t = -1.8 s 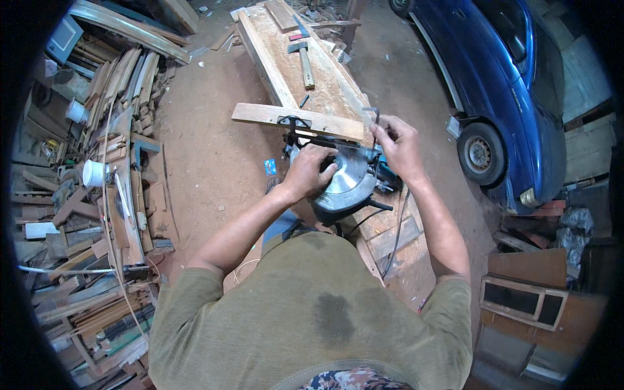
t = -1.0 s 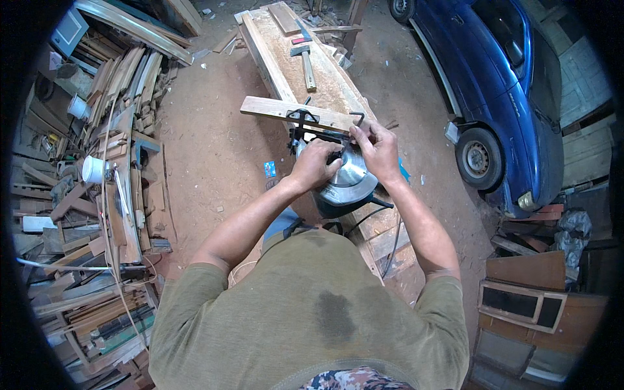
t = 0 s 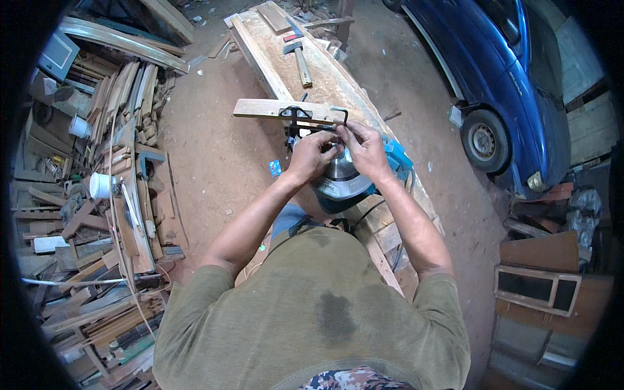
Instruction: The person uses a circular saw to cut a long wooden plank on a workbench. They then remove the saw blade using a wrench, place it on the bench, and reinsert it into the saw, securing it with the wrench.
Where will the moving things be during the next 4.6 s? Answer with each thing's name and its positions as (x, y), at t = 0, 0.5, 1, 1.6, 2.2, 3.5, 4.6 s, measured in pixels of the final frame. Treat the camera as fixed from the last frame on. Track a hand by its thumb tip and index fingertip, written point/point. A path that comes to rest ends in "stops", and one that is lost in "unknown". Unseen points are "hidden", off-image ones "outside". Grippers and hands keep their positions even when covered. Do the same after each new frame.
circular saw with wooden guide fence: (338, 174) (341, 181) (325, 161) (332, 176) (337, 175) (329, 176) (341, 169)
black hex key: (344, 116) (357, 117) (346, 127) (329, 125) (391, 167) (377, 207) (377, 207)
shiny toothed saw blade: (340, 166) (326, 165) (326, 154) (329, 166) (339, 164) hidden (340, 161)
left hand: (343, 148)/(338, 142) (357, 158)/(355, 149) (341, 190)/(341, 187) (329, 155)/(327, 144) (334, 151)/(330, 146) (322, 157)/(327, 143) (335, 154)/(334, 147)
right hand: (337, 130)/(339, 124) (344, 132)/(343, 124) (341, 137)/(343, 131) (331, 137)/(338, 133) (405, 176)/(403, 173) (333, 152)/(335, 150) (464, 264)/(465, 265)

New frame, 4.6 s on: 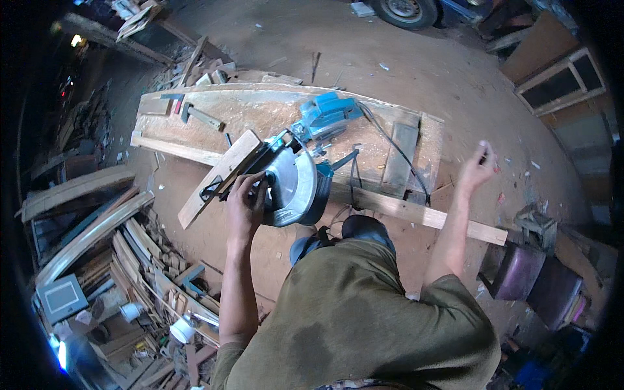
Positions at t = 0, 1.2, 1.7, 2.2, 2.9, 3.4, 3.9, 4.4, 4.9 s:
circular saw with wooden guide fence: (285, 185) (285, 201) (285, 202) (285, 200) (287, 200) (288, 194) (289, 192) (286, 194) (282, 186)
black blade flange washer: (265, 181) hidden hidden hidden hidden hidden hidden hidden (315, 153)
left hand: (267, 181)/(262, 176) (270, 189)/(260, 178) (271, 188)/(260, 174) (274, 186)/(259, 175) (272, 186)/(259, 175) (273, 188)/(256, 177) (270, 186)/(255, 175) (265, 185)/(251, 176) (291, 202)/(263, 176)
right hand: (480, 143)/(481, 142) (266, 181)/(268, 173) (266, 178)/(268, 170) (267, 179)/(267, 172) (264, 185)/(264, 174) (261, 182)/(261, 176) (260, 180)/(260, 174) (252, 179)/(256, 174) (312, 160)/(315, 147)

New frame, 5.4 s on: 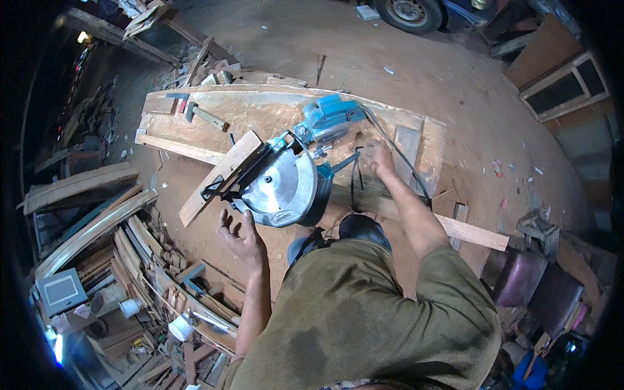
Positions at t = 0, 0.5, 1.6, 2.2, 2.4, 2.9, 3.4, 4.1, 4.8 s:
circular saw with wooden guide fence: (281, 185) (284, 188) (287, 193) (290, 190) (290, 190) (289, 187) (286, 192) (283, 191) (263, 189)
shiny toothed saw blade: (270, 180) (274, 181) (263, 117) (244, 125) stops
left hand: (247, 212)/(229, 209) (259, 211)/(247, 208) (266, 213)/(251, 207) (268, 214)/(251, 208) (265, 211)/(249, 206) (262, 200)/(267, 196) (271, 212)/(271, 207) (283, 205)/(287, 203) (272, 206)/(270, 211)
right hand: (361, 150)/(368, 142) (264, 133)/(267, 137) (281, 97)/(279, 102) (299, 111)/(300, 117) (313, 138)/(312, 132) (307, 154)/(314, 144) (301, 162)/(306, 151) (309, 162)/(302, 163) (282, 181)/(281, 194)

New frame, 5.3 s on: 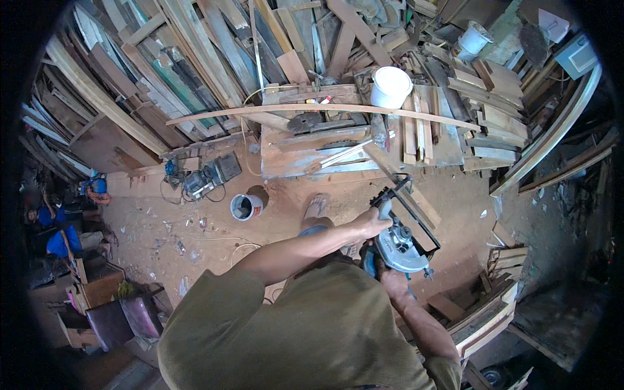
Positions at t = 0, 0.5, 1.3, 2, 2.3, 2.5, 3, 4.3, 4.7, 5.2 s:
circular saw with wooden guide fence: (400, 244) (419, 245) (383, 288) outside outside outside outside hidden hidden hidden
dark grey saw blade: (305, 122) (312, 114) (311, 117) (414, 266) (437, 353) outside hidden hidden hidden hidden
left hand: (394, 222)/(381, 221) (297, 130)/(288, 132) (302, 106)/(303, 113) (413, 208)/(407, 218) (427, 278)/(416, 287) (449, 336)/(434, 339) outside unknown
right hand: (379, 281)/(383, 262) (380, 263)/(396, 252) (340, 285)/(359, 284) (287, 374)/(317, 384) outside outside outside unknown

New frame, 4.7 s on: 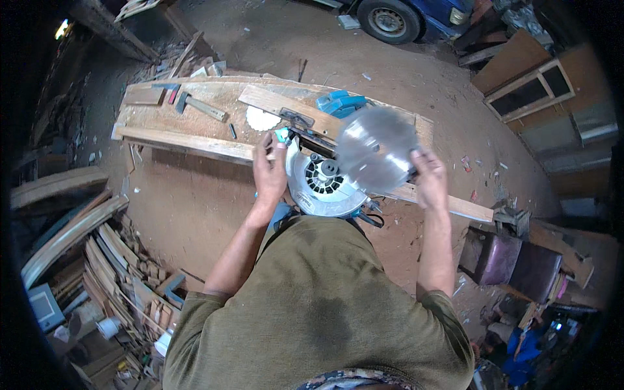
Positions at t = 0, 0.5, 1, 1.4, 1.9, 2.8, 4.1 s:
circular saw with wooden guide fence: (327, 180) (329, 182) (335, 178) (333, 179) (337, 182) (340, 186) (333, 186)
dark grey saw blade: (376, 149) (368, 132) (333, 161) (328, 168) (333, 172) (343, 179) (336, 178)
black blade flange washer: hidden hidden hidden hidden hidden (364, 150) (376, 186)
left hand: (282, 145)/(274, 136) (295, 152)/(283, 140) (287, 156)/(280, 146) (283, 161)/(275, 153) (285, 176)/(273, 171) (330, 171)/(325, 166) (321, 186)/(317, 168)
right hand: (412, 154)/(410, 147) (394, 138)/(391, 135) (366, 145)/(360, 139) (358, 147)/(349, 142) (358, 135)/(352, 133) (371, 151)/(373, 143) (375, 195)/(372, 185)

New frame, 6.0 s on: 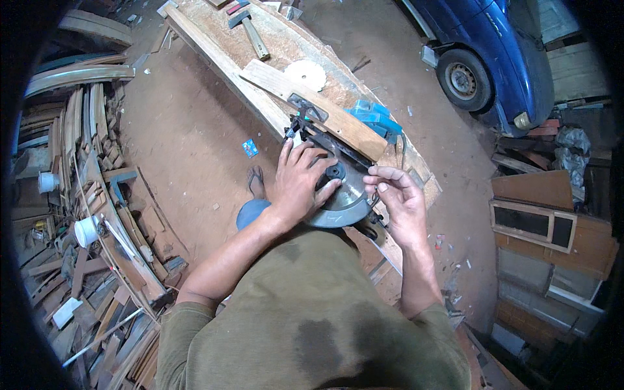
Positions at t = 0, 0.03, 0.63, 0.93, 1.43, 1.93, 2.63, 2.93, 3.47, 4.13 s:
black hex key: hidden hidden hidden hidden hidden hidden hidden (356, 179) (374, 156) (389, 144)
small blade bolt: (374, 168) (374, 169) (346, 177) (337, 169) (332, 172) (332, 169) hidden hidden hidden (334, 170)
left hand: (337, 183)/(333, 162) (336, 183)/(332, 161) (335, 180)/(330, 161) (336, 179)/(332, 160) (334, 180)/(331, 159) (336, 178)/(328, 159) (326, 172)/(326, 167) (324, 170)/(321, 164) (331, 172)/(329, 163) (331, 178)/(331, 156)
right hand: (378, 185)/(374, 175) (379, 184)/(375, 174) (354, 183)/(353, 174) (345, 170)/(343, 161) (339, 172)/(341, 166) (338, 170)/(345, 165) (384, 186)/(387, 182) (362, 167)/(365, 169) (374, 158)/(378, 157) (382, 149)/(377, 146)

